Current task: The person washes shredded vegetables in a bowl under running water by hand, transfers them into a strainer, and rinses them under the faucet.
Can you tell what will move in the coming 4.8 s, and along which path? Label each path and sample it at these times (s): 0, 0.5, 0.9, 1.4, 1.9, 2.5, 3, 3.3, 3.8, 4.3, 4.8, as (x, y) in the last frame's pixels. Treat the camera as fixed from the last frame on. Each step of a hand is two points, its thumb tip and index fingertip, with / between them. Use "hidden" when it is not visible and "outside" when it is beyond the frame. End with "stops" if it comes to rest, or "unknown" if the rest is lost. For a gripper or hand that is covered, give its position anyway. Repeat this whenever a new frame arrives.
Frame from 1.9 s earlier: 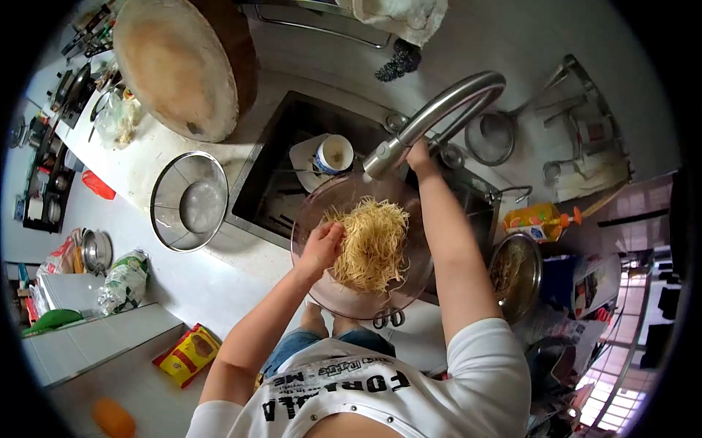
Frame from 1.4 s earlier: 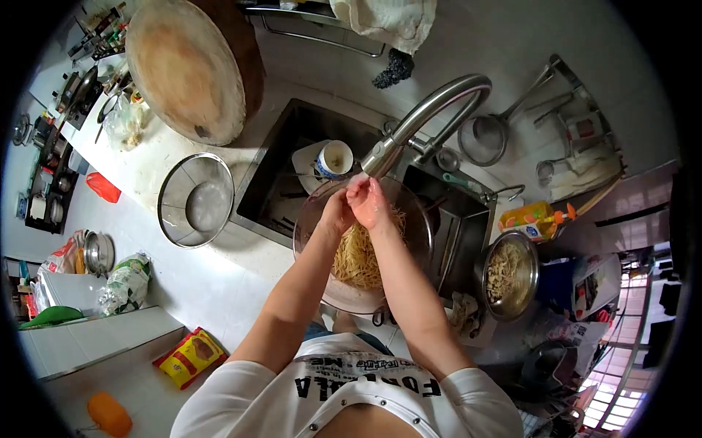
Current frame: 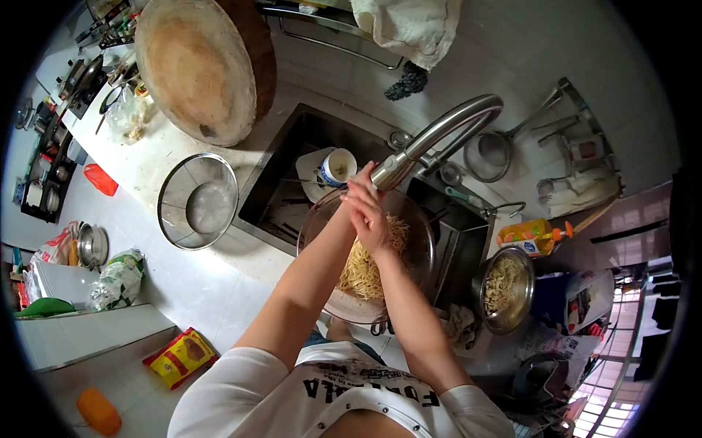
clear pinkish bowl: (366, 255) (366, 255) (366, 255) (366, 255) (366, 255) (366, 255) (367, 255) (365, 251) (361, 225) stops
shredded yellow vegetables: (363, 266) (363, 266) (363, 266) (363, 266) (363, 266) (363, 266) (363, 266) (352, 256) (348, 224) (340, 226) (354, 219)
left hand: (376, 176)/(372, 168) (382, 169)/(391, 170) (347, 164)/(373, 160) (405, 209)/(392, 200) (390, 204)/(387, 196) (366, 165)/(390, 177) (377, 212)/(383, 202) (339, 198)/(332, 193) (314, 201)/(304, 195) (311, 209)/(302, 206) (308, 210)/(297, 210)
right hand: (353, 206)/(345, 201) (380, 182)/(375, 175) (381, 152)/(375, 166) (362, 157)/(359, 148) (365, 148)/(366, 144) (371, 175)/(369, 172) (386, 222)/(386, 222) (367, 228)/(381, 216) (329, 248)/(338, 214) (366, 245)/(358, 220) (350, 252)/(339, 236)

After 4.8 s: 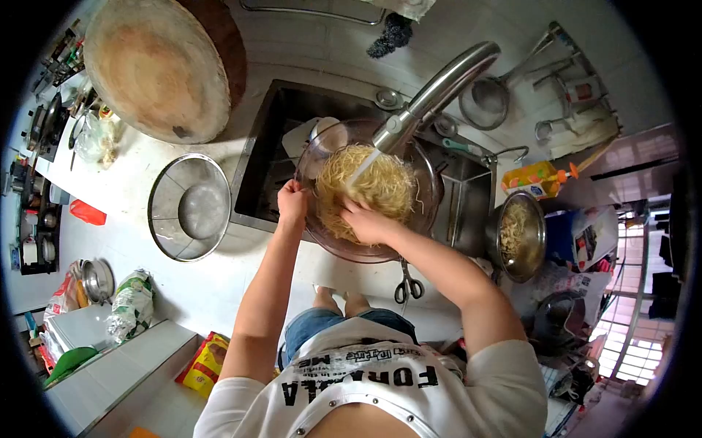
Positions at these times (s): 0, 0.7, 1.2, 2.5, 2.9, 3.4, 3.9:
shredded yellow vegetables: (364, 191) (358, 192) (351, 197) (347, 189) (362, 192) stops
right hand: (361, 224)/(345, 208) (345, 239)/(351, 196) (369, 199)/(361, 181) (353, 195)/(345, 182) (349, 205)/(340, 186) (355, 229)/(350, 210) (362, 213)/(358, 202)

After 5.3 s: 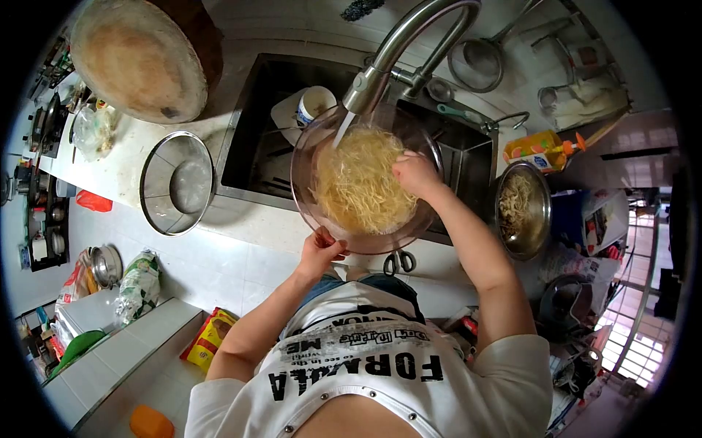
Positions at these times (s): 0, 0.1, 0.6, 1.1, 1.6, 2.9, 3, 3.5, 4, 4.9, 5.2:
shredded yellow vegetables: (364, 182) (366, 184) (370, 187) (370, 187) (370, 187) (368, 184) (370, 186) (365, 180) (377, 187) (366, 184) (371, 183)
steel gooseneck faucet: (395, 42) (395, 42) (402, 50) (443, 81) (439, 76) stops
left hand: (343, 239)/(331, 241) (341, 245)/(328, 245) (336, 237)/(330, 239) (354, 253)/(350, 256) (298, 221)/(300, 222) (362, 184)/(352, 169) (361, 182)/(356, 170) (357, 154)/(354, 146) (371, 220)/(370, 173) (352, 170)/(343, 160) (349, 162)/(347, 161)
right hand: (402, 172)/(400, 174) (398, 168)/(396, 169) (371, 72)/(373, 66) (414, 102)/(413, 95) (436, 132)/(433, 119) (366, 180)/(375, 165) (372, 171)/(376, 164) (365, 167)/(368, 153) (393, 224)/(393, 179) (373, 178)/(388, 160) (358, 182)/(364, 178)

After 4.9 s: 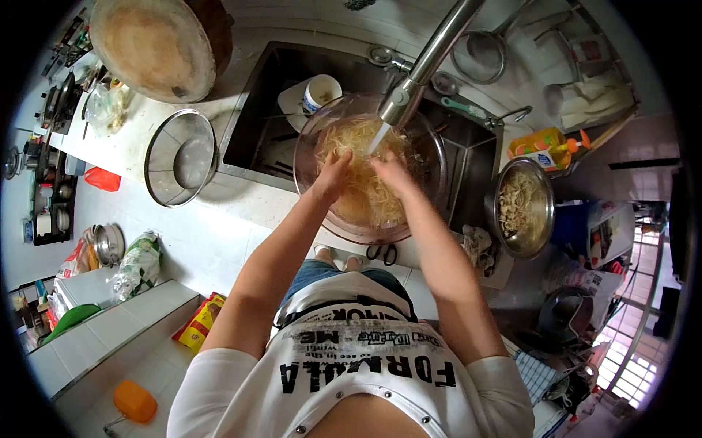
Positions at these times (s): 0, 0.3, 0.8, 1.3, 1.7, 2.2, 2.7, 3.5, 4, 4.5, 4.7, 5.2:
shredded yellow vegetables: (363, 169) (366, 165) (361, 168) (367, 169) (368, 167) (366, 161) (370, 172) (371, 157) (369, 170) (373, 179) (370, 184) (371, 172)
left hand: (350, 153)/(342, 145) (346, 144)/(346, 145) (338, 135)/(350, 138) (353, 166)/(351, 141) (360, 153)/(354, 146) (358, 200)/(362, 174) (357, 162)/(351, 125) (348, 126)/(367, 132) (359, 171)/(357, 152) (372, 145)/(360, 143) (369, 162)/(365, 131) (349, 161)/(360, 154)
right hand: (370, 163)/(387, 147) (352, 161)/(359, 159) (351, 152)/(357, 138) (384, 184)/(383, 156) (381, 159)/(384, 146) (384, 196)/(375, 170) (386, 176)/(391, 139) (394, 140)/(387, 134) (385, 169)/(385, 149) (398, 144)/(394, 130) (375, 166)/(380, 150) (411, 96)/(413, 91)

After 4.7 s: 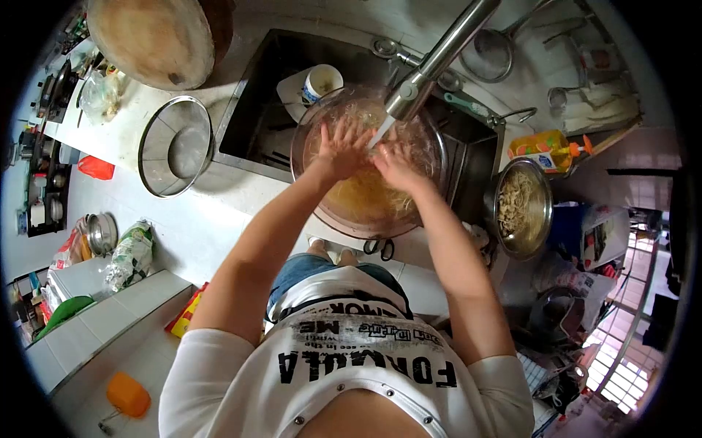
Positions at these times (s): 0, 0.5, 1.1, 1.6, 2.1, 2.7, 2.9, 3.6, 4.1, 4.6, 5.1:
shredded yellow vegetables: (370, 178) (372, 166) (365, 158) (363, 157) (370, 156) (367, 163) (360, 165) (360, 165) (363, 161) (369, 164) (369, 140)
left hand: (370, 155)/(367, 124) (350, 154)/(362, 147) (348, 159)/(364, 152) (359, 175)/(354, 172) (350, 195)/(357, 180) (362, 167)/(365, 140) (289, 133)/(282, 123) (296, 207)/(286, 187) (359, 153)/(350, 137) (352, 164)/(343, 137) (348, 125)/(372, 129)
right hand: (376, 159)/(381, 144) (416, 91)/(418, 86) (402, 78)/(396, 72) (356, 84)/(359, 81) (469, 162)/(471, 149) (383, 156)/(385, 139) (398, 149)/(395, 141) (395, 151)/(402, 139) (367, 151)/(373, 137) (397, 162)/(399, 133) (387, 130)/(372, 132)

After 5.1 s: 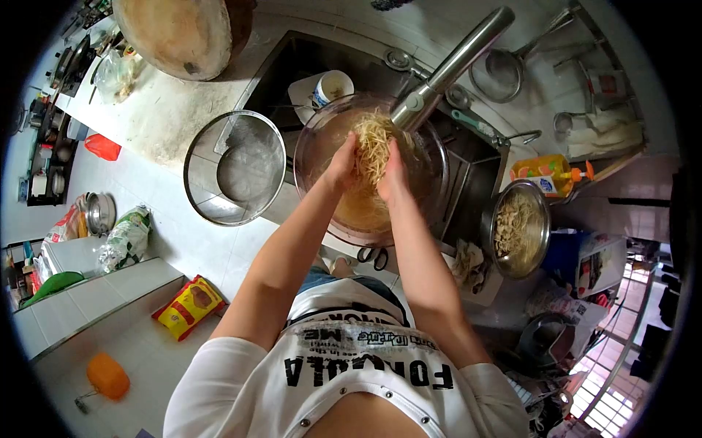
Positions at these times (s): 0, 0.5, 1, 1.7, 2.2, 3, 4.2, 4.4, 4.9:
shredded yellow vegetables: (373, 148) (382, 141) (388, 147) (393, 148) (391, 148) (342, 124) (244, 169) stops
left hand: (354, 131)/(378, 137) (369, 139)/(381, 135) (378, 157)/(386, 153) (383, 163)/(388, 155) (376, 159)/(382, 152) (311, 141)/(319, 128) (214, 157)/(220, 134) (300, 150)/(309, 133) (377, 162)/(374, 146)
right hand: (392, 140)/(377, 141) (401, 144)/(396, 136) (400, 162)/(400, 147) (404, 165)/(402, 151) (395, 161)/(386, 149) (344, 140)/(347, 124) (281, 146)/(279, 141) (373, 134)/(368, 126) (377, 151)/(378, 137)

